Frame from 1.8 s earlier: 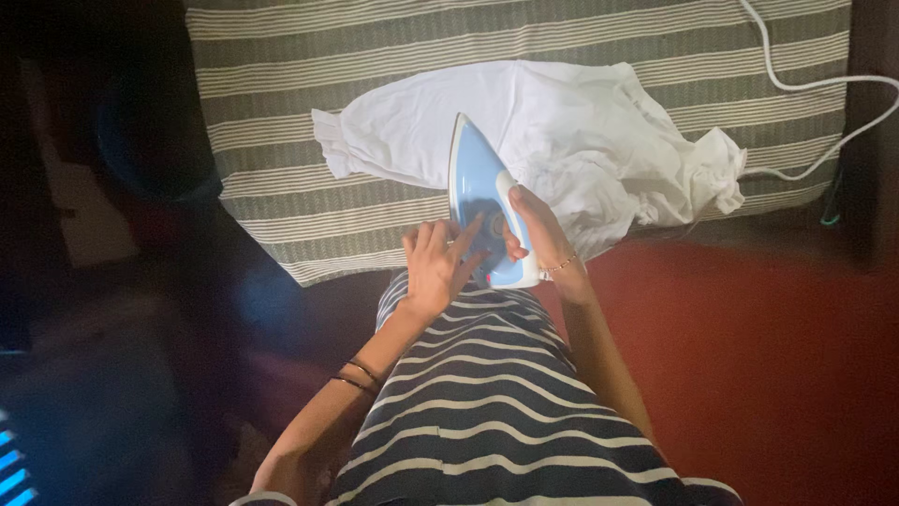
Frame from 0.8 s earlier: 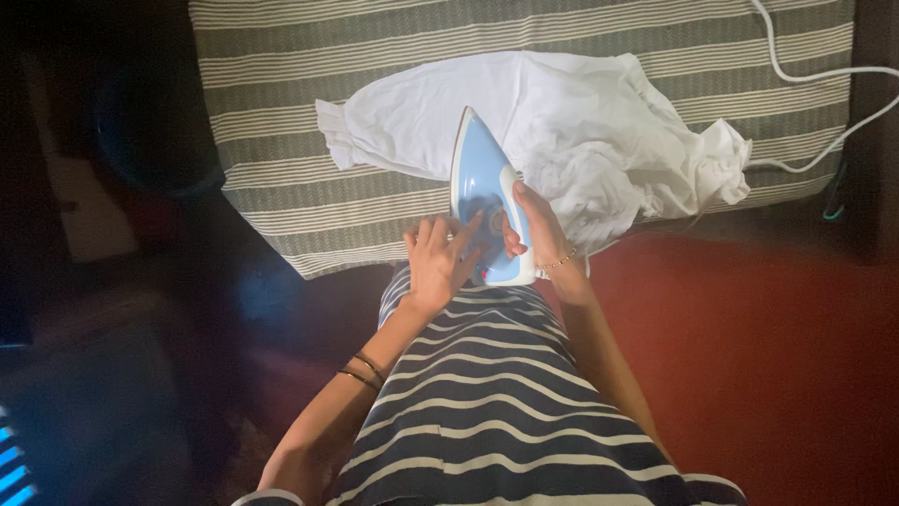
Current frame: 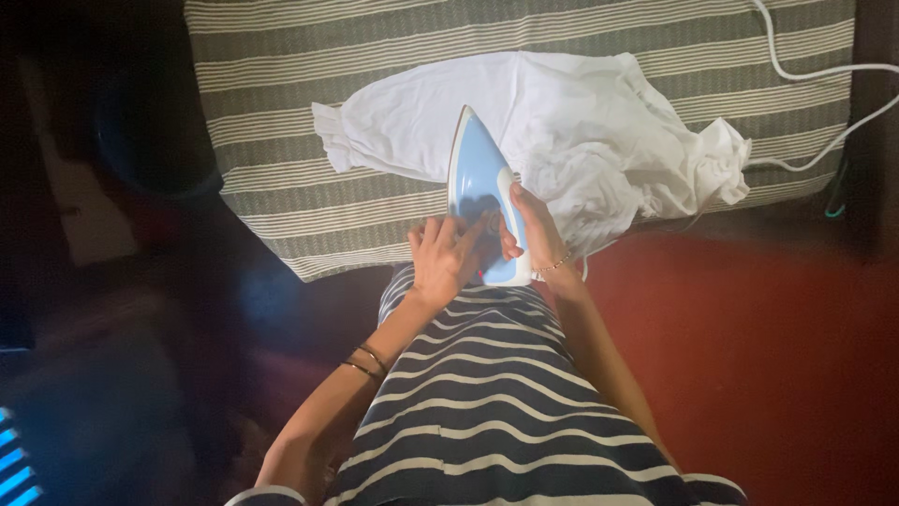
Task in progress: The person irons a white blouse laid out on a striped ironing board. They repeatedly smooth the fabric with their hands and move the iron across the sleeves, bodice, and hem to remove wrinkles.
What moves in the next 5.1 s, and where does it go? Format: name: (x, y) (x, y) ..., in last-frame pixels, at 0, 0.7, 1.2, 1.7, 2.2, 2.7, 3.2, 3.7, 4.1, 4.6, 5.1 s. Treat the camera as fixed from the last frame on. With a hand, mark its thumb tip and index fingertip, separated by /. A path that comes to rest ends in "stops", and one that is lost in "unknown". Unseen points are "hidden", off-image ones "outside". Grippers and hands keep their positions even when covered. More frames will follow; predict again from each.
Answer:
light blue and white iron: (485, 205) (493, 200) (486, 205) (487, 206) (479, 201) (480, 157) (467, 173) (476, 157) (489, 143) (483, 140) (508, 241)
left hand: (480, 251)/(485, 216) (491, 239)/(490, 204) (403, 200)/(432, 195) (397, 187)/(430, 175) (388, 170)/(410, 159) (363, 187)/(343, 169) (359, 178)/(347, 181) (364, 175)/(342, 153) (353, 185)/(349, 167) (363, 161)/(355, 138) (488, 161)/(496, 124)
right hand: (518, 184)/(504, 210) (533, 181)/(511, 207) (524, 185)/(505, 213) (524, 191)/(506, 215) (506, 184)/(493, 207) (495, 120)/(485, 136) (478, 145)/(473, 166) (497, 123)/(485, 146) (514, 109)/(500, 131) (506, 104)/(495, 128) (521, 241)/(521, 238)

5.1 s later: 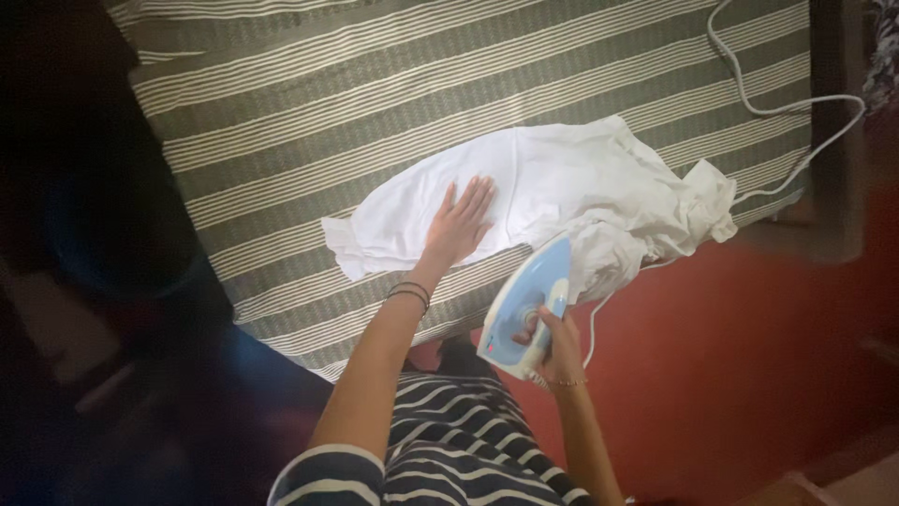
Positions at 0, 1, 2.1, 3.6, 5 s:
light blue and white iron: (531, 309) (459, 191) (418, 208) (476, 194) (458, 166)
left hand: (491, 223)/(493, 187) (326, 244)/(304, 233) (332, 246)/(308, 230) (368, 268)/(338, 252) (369, 268)/(340, 251)
right hand: (544, 309)/(542, 303) (445, 203)/(456, 186) (409, 223)/(427, 212) (473, 161)/(479, 182) (459, 134)/(463, 160)

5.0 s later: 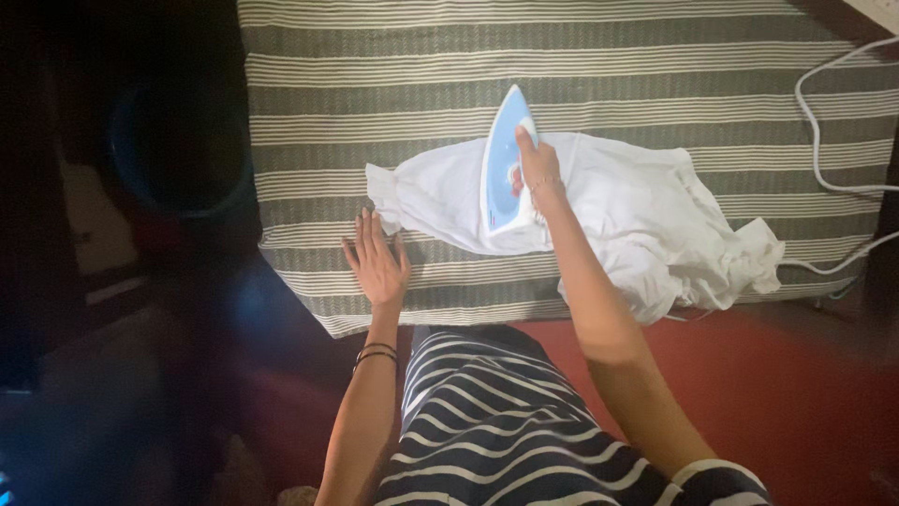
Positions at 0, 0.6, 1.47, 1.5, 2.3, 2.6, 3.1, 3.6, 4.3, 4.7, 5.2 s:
light blue and white iron: (510, 164) (460, 181) (485, 255) (484, 254) (487, 258) (455, 242) (460, 227) (480, 225) (517, 203) (533, 202) (544, 174)
left hand: (396, 240)/(374, 215) (396, 242)/(372, 219) (388, 240)/(374, 241) (388, 240)/(374, 242) (368, 235)/(355, 226) (385, 198)/(365, 192) (369, 200)/(357, 194) (405, 222)/(383, 199) (434, 219)/(420, 189) (448, 213)/(439, 180) (447, 217)/(434, 187)
right hand: (520, 132)/(516, 160) (452, 154)/(463, 181) (472, 255)/(486, 242) (472, 257)/(486, 242) (470, 256)/(484, 242) (440, 238)/(461, 235) (446, 216)/(470, 230) (465, 197)/(479, 213) (517, 170)/(520, 194) (543, 171)/(538, 204) (563, 143)/(548, 170)

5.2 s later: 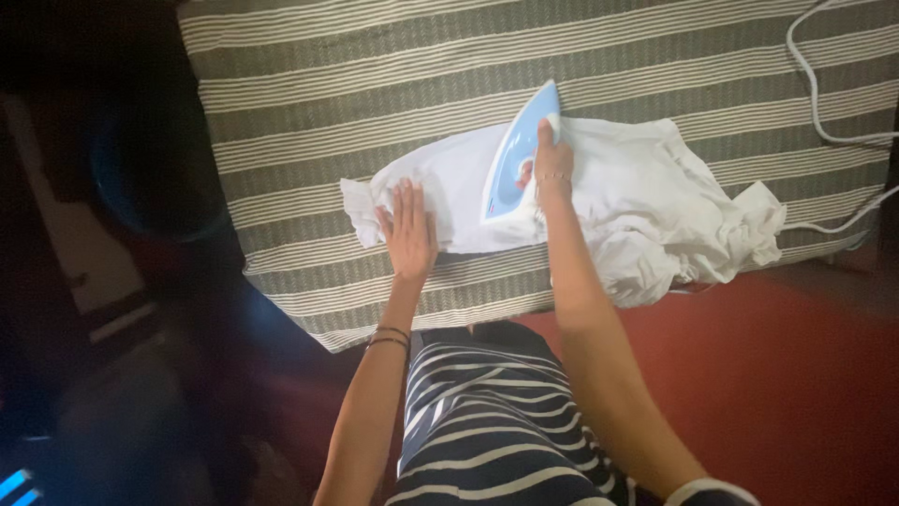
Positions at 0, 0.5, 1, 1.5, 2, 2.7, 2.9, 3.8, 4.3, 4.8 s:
light blue and white iron: (524, 159) (514, 256) outside outside (831, 110) (859, 106) stops
white blouse: (584, 204) (574, 201) (592, 202) (464, 186) (499, 192) (466, 184) (488, 185) (503, 209) (604, 273) (522, 113)
left hand: (432, 212)/(415, 182) (384, 230)/(352, 233) (360, 137)/(361, 122) (356, 221)/(332, 227) (475, 320)/(476, 303) (599, 208)/(596, 185) (520, 170)/(517, 146) (420, 126)/(411, 123) (323, 240)/(310, 232) (432, 209)/(389, 192)
right hand: (545, 120)/(533, 150) (507, 210)/(500, 238) (871, 307)/(846, 300) (835, 128)/(872, 95) (729, 145)/(755, 123) (659, 214)/(684, 192) (723, 256)/(733, 238) (665, 217)/(658, 210) (825, 203)/(808, 179) (637, 165)/(655, 142)

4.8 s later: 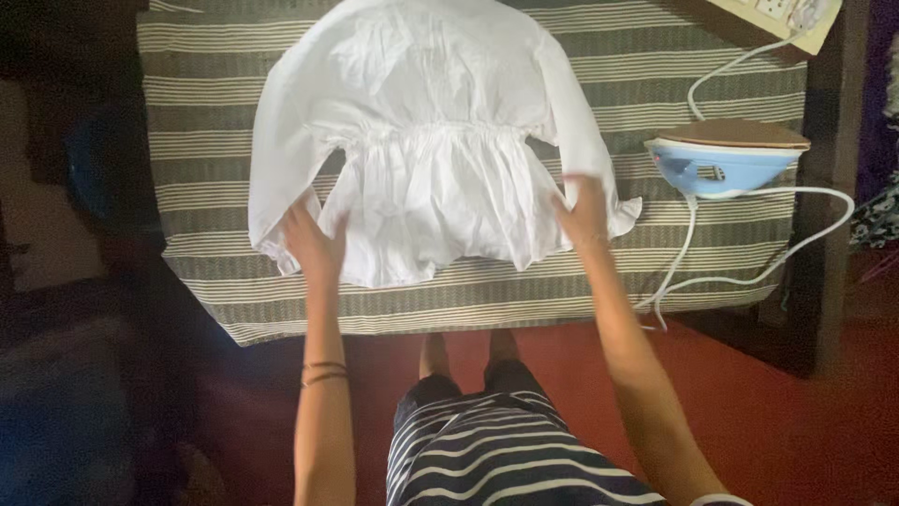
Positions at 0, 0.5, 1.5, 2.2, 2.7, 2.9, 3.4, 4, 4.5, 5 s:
light blue and white iron: (725, 157) (725, 157) (725, 157) (725, 157) (725, 157) (725, 157) (725, 157) (725, 157) (736, 154) (838, 178)
white blouse: (433, 134) (433, 168) (441, 225) (444, 229) (442, 215) (440, 221) (436, 218) (444, 213) (432, 219) (432, 219)
left hand: (347, 214)/(304, 192) (300, 295)/(280, 264) (227, 250)/(195, 258) (422, 130)/(414, 106) (388, 107)/(359, 88) (335, 143)/(313, 139) (464, 230)/(462, 208) (427, 280)/(421, 274) (540, 260)/(545, 219) (539, 243)/(540, 207)
right hand: (548, 196)/(564, 175) (575, 255)/(563, 232) (692, 291)/(706, 271) (523, 149)/(531, 145) (540, 139)/(548, 125) (545, 143)/(556, 134) (622, 218)/(636, 220) (533, 291)/(520, 277) (702, 201)/(716, 180) (855, 179)/(853, 169)

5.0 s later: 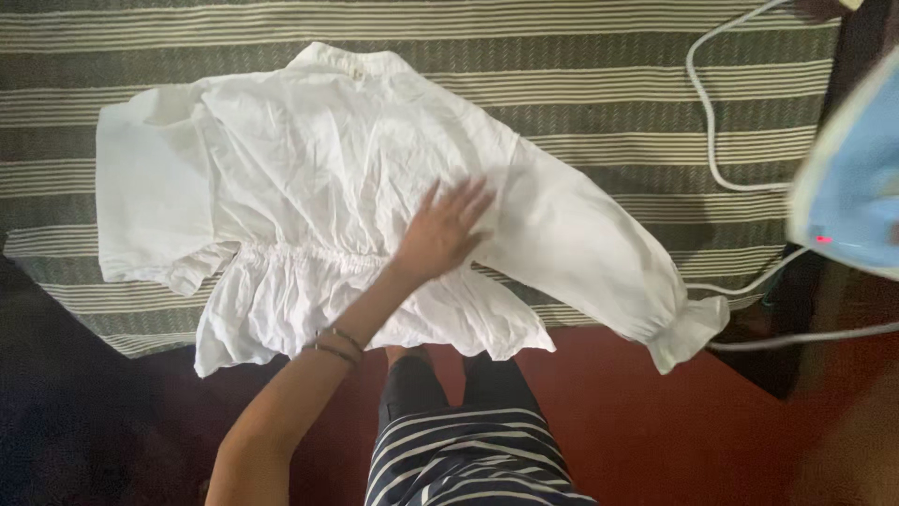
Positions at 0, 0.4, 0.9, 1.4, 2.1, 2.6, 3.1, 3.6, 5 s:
light blue and white iron: (857, 183) (713, 187) (554, 191) (487, 163) (477, 180) (420, 135) (421, 138) (451, 153) (515, 262)
left hand: (488, 240)/(491, 196) (518, 294)/(540, 249) (426, 249)/(407, 230) (420, 254)/(406, 233) (394, 236)/(383, 214) (384, 241)/(372, 222) (372, 242)/(362, 229) (368, 248)/(354, 229) (431, 69)/(429, 30)
right hand: (876, 182)/(875, 168) (818, 185)/(811, 177) (561, 169)/(565, 173) (486, 150)/(507, 151) (474, 177)/(495, 173) (410, 127)/(433, 115) (416, 127)/(440, 119) (444, 135)/(473, 140) (521, 254)/(534, 242)

